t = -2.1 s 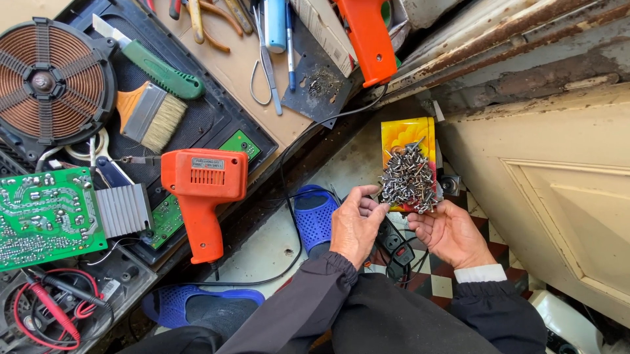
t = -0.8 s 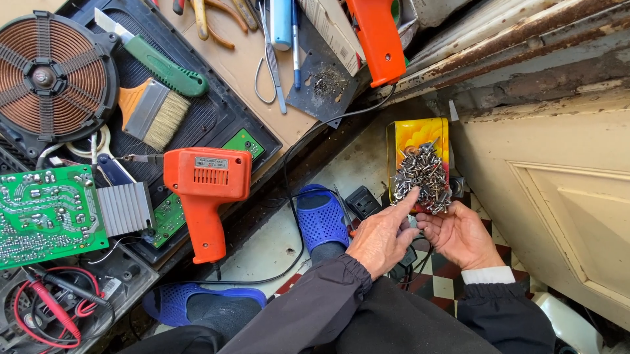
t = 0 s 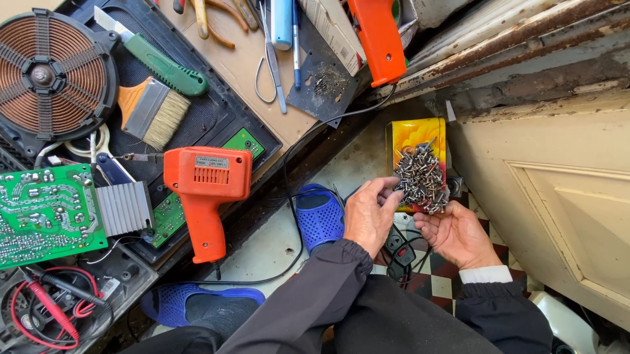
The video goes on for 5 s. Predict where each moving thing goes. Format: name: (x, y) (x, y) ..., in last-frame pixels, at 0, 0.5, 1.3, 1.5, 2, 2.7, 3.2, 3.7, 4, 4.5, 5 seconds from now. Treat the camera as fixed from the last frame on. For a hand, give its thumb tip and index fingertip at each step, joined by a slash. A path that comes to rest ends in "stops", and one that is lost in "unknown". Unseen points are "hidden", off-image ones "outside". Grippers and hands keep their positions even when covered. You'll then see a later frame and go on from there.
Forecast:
yellow tin lid with a clump of screws: (419, 167) (419, 166) (415, 165) (415, 165) (415, 165) (415, 165) (417, 166) (417, 166) (416, 166) (413, 166) (406, 166)
left hand: (398, 193)/(396, 182) (403, 192)/(402, 185) (409, 185)/(412, 188) (406, 183)/(412, 188) (407, 186)/(412, 189) (410, 192)/(414, 191) (377, 185)/(378, 183) (381, 179)/(381, 175) (383, 176)/(380, 171) (378, 187)/(379, 180) (377, 191)/(379, 187)

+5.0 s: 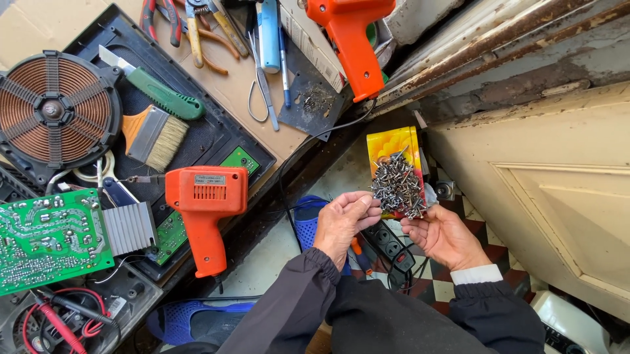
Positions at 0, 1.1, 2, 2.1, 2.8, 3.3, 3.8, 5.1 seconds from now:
yellow tin lid with a clump of screws: (397, 173) (396, 168) (395, 167) (395, 167) (400, 168) (404, 167) (415, 166) (431, 167)
left hand: (368, 199)/(370, 195) (393, 201)/(394, 177) (388, 198)/(385, 173) (391, 198)/(389, 172) (407, 221)/(411, 203) (406, 219)/(410, 202) (401, 210)/(412, 179) (410, 209)/(415, 181)

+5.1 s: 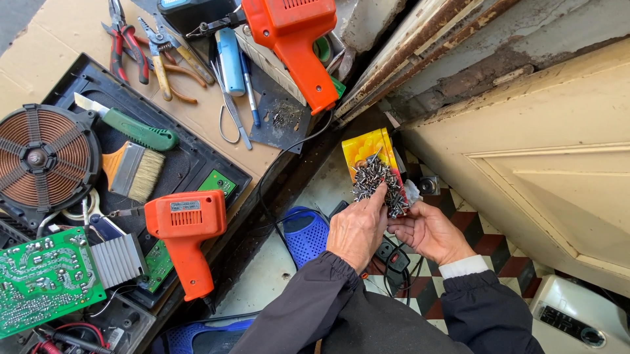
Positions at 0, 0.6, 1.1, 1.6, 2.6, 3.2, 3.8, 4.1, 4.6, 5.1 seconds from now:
yellow tin lid with a clump of screws: (375, 172) (374, 170) (374, 170) (373, 171) (359, 178) (345, 186) (335, 184) stops
left hand: (384, 210)/(384, 183) (390, 196)/(385, 187) (388, 184)/(379, 188) (379, 190)/(378, 186) (363, 196)/(361, 190) (304, 222)/(310, 212) (129, 244)/(163, 224) (118, 283)/(140, 249) outside/(106, 307) outside/(119, 309)
right hand: (409, 209)/(395, 212) (409, 210)/(394, 213) (408, 210)/(394, 214) (407, 211)/(393, 214) (394, 210)/(383, 216) (385, 206)/(382, 210) (430, 185)/(431, 181) (454, 207)/(449, 183) outside outside

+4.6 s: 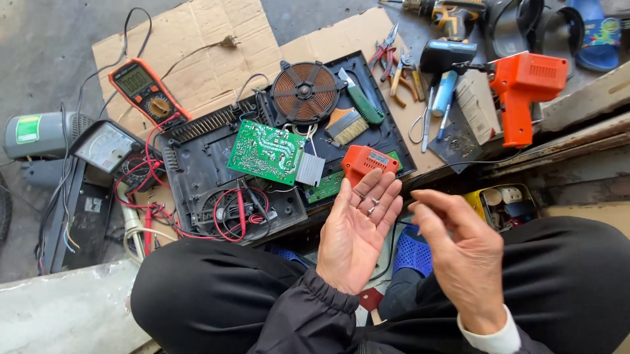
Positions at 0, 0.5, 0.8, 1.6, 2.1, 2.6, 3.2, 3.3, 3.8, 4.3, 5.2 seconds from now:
small silver screw: (371, 210) (372, 221) (373, 222) (371, 223) (372, 222) (370, 222) (380, 233) (390, 235) hidden hidden hidden
left hand: (344, 180)/(378, 172) (344, 189)/(385, 176) (350, 194)/(385, 179) (350, 195)/(384, 183) (349, 192)/(384, 180) (348, 192)/(383, 179) (377, 209)/(392, 201) (392, 213)/(401, 206) (457, 240)/(464, 229) (476, 228)/(480, 228) (476, 238)/(471, 222)
right hand: (418, 209)/(412, 195) (388, 217)/(385, 208) (386, 221)/(386, 211) (385, 219)/(381, 212) (385, 219)/(383, 211) (383, 222)/(383, 210) (400, 221)/(399, 218) (414, 225)/(411, 227) (445, 246)/(447, 246) (460, 245)/(459, 248) (462, 253)/(462, 254)

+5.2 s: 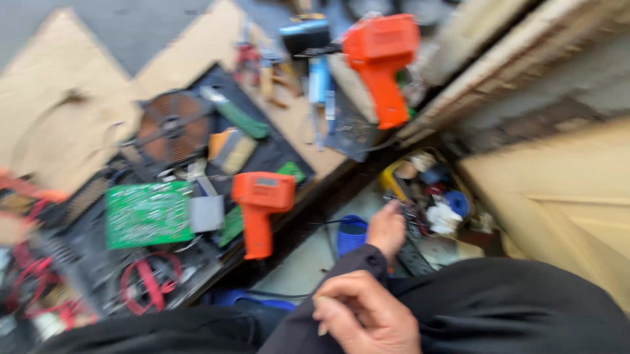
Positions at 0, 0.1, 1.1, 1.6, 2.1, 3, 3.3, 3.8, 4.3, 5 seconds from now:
orange soldering gun with a label: (261, 204) (261, 204) (248, 212) (244, 213) (243, 216) (251, 198) (246, 209) (262, 233) (272, 239) (278, 237)
small silver screw: hidden hidden hidden hidden hidden hidden (173, 191) (202, 221) (222, 224) hidden
left hand: (393, 218)/(390, 199) (389, 221)/(388, 202) (243, 241)/(244, 227) (231, 239)/(239, 226) (228, 238)/(239, 227) (253, 228)/(262, 220) (251, 255)/(250, 250) (270, 283)/(266, 272) (283, 289)/(278, 279) (289, 285)/(281, 271)
right hand: (319, 298)/(318, 301) (318, 296)/(317, 294) (174, 189)/(175, 187) (182, 185)/(180, 182) (186, 185)/(186, 183) (178, 182)/(180, 180) (176, 198)/(181, 191) (207, 227)/(206, 218) (224, 225)/(227, 221) (237, 219)/(241, 224)

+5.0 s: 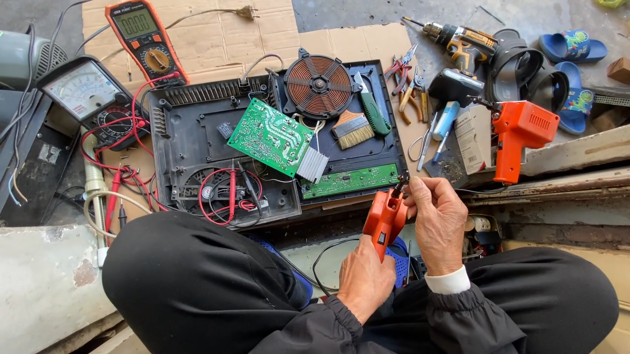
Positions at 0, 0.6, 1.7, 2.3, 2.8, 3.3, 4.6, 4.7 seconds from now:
orange soldering gun with a label: (385, 218) (385, 219) (386, 220) (385, 220) (385, 221) (387, 222) (386, 240) (384, 240)
left hand: (386, 260)/(377, 247) (387, 260)/(377, 244) (387, 261)/(379, 248) (388, 259)/(378, 249) (387, 260)/(377, 252) (389, 262)/(380, 252) (390, 270)/(388, 274) (390, 271)/(389, 276)
right hand: (415, 181)/(409, 187) (414, 182)/(409, 186) (414, 182)/(412, 186) (414, 183)/(409, 188) (414, 183)/(409, 190) (411, 181)/(408, 190) (380, 191)/(378, 193) (380, 191)/(378, 194)

